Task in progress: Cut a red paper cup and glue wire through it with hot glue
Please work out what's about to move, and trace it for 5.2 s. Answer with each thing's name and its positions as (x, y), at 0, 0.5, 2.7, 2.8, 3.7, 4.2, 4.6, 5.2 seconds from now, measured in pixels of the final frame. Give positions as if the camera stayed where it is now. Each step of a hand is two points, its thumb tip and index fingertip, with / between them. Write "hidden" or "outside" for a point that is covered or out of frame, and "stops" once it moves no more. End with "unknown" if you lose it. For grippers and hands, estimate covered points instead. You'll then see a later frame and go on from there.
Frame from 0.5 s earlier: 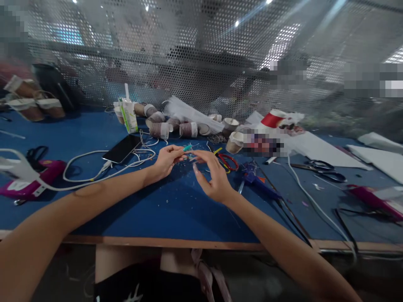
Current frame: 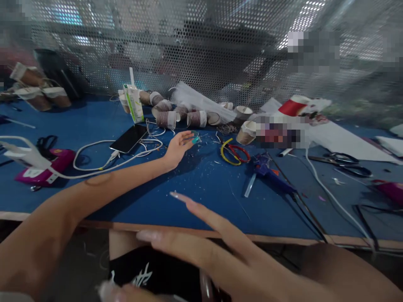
red paper cup: (293, 107) (293, 107) hidden (218, 135) (189, 156) (184, 147) stops
scissors with yellow and red handles: (232, 150) (232, 150) (232, 150) (232, 150) (230, 149) (229, 148) (238, 135) (232, 142)
left hand: (194, 142)/(192, 132) (175, 117)/(182, 102) (190, 164)/(193, 145) (192, 172)/(186, 134) (195, 170)/(193, 140) (189, 161)/(184, 132) (188, 161)/(180, 130) (188, 161)/(180, 130)

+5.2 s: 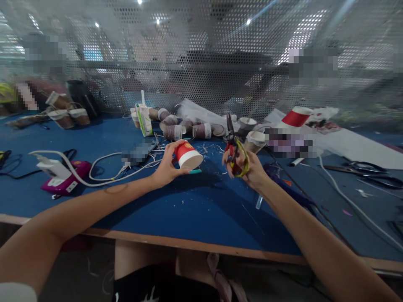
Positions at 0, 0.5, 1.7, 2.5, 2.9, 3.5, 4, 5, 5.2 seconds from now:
red paper cup: (188, 157) (195, 166) (189, 168) stops
scissors with yellow and red handles: (235, 152) (243, 153) (216, 165) (217, 167) (216, 168) stops
left hand: (193, 171)/(185, 142) (196, 191)/(198, 154) (195, 174)/(196, 162) (199, 181)/(195, 167) (199, 182)/(193, 164) (197, 180)/(193, 164) (197, 184)/(194, 162) (197, 182)/(191, 163) (197, 185)/(190, 162)
right hand: (235, 153)/(229, 157) (249, 139)/(224, 155) (210, 167)/(218, 162) (215, 168)/(222, 165) (214, 170)/(220, 164) (212, 173)/(224, 170) (206, 177)/(219, 168) stops

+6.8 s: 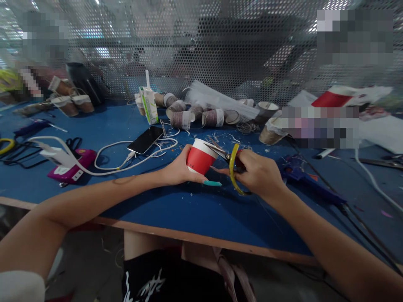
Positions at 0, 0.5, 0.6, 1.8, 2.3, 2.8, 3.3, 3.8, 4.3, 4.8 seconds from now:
left hand: (210, 183)/(200, 153) (211, 183)/(198, 153) (210, 181)/(198, 152) (213, 186)/(197, 150) (215, 189)/(198, 148) (215, 188)/(197, 147) (215, 189)/(196, 145) (212, 183)/(196, 142) (211, 178)/(194, 140) (211, 176)/(195, 140)
right hand: (220, 164)/(234, 164) (221, 165)/(235, 162) (222, 164)/(237, 162) (222, 167)/(241, 162) (220, 166)/(238, 163) (222, 166)/(240, 164) (218, 170)/(237, 162) (222, 167)/(239, 164) (218, 170)/(238, 167) (216, 172)/(235, 164)

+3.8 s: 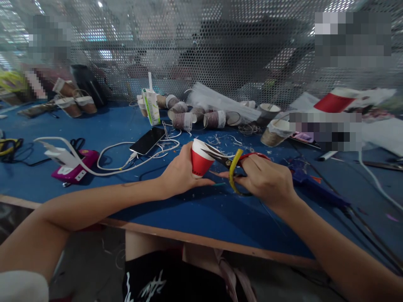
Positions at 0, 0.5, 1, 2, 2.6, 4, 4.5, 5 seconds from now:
left hand: (214, 184)/(198, 144) (213, 180)/(196, 142) (212, 178)/(197, 141) (210, 179)/(201, 148) (206, 177)/(199, 145) (204, 177)/(199, 141) stops

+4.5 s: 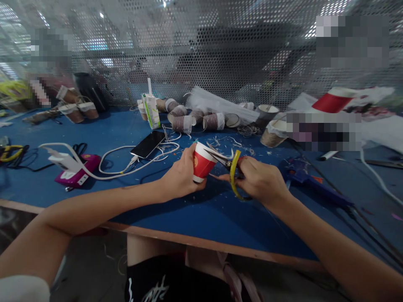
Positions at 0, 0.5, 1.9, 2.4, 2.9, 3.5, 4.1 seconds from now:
left hand: (204, 178)/(198, 143) (202, 177)/(198, 144) (205, 179)/(199, 154) (201, 173)/(196, 148) stops

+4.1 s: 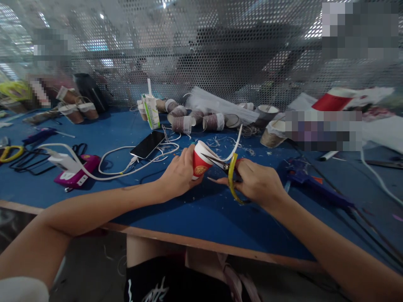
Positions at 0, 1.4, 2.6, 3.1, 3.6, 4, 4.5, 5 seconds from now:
left hand: (201, 173)/(196, 145) (202, 170)/(196, 145) (204, 173)/(197, 149) (205, 172)/(198, 147) (205, 172)/(196, 147) (205, 172)/(195, 146) (206, 178)/(200, 159) (207, 178)/(199, 158)

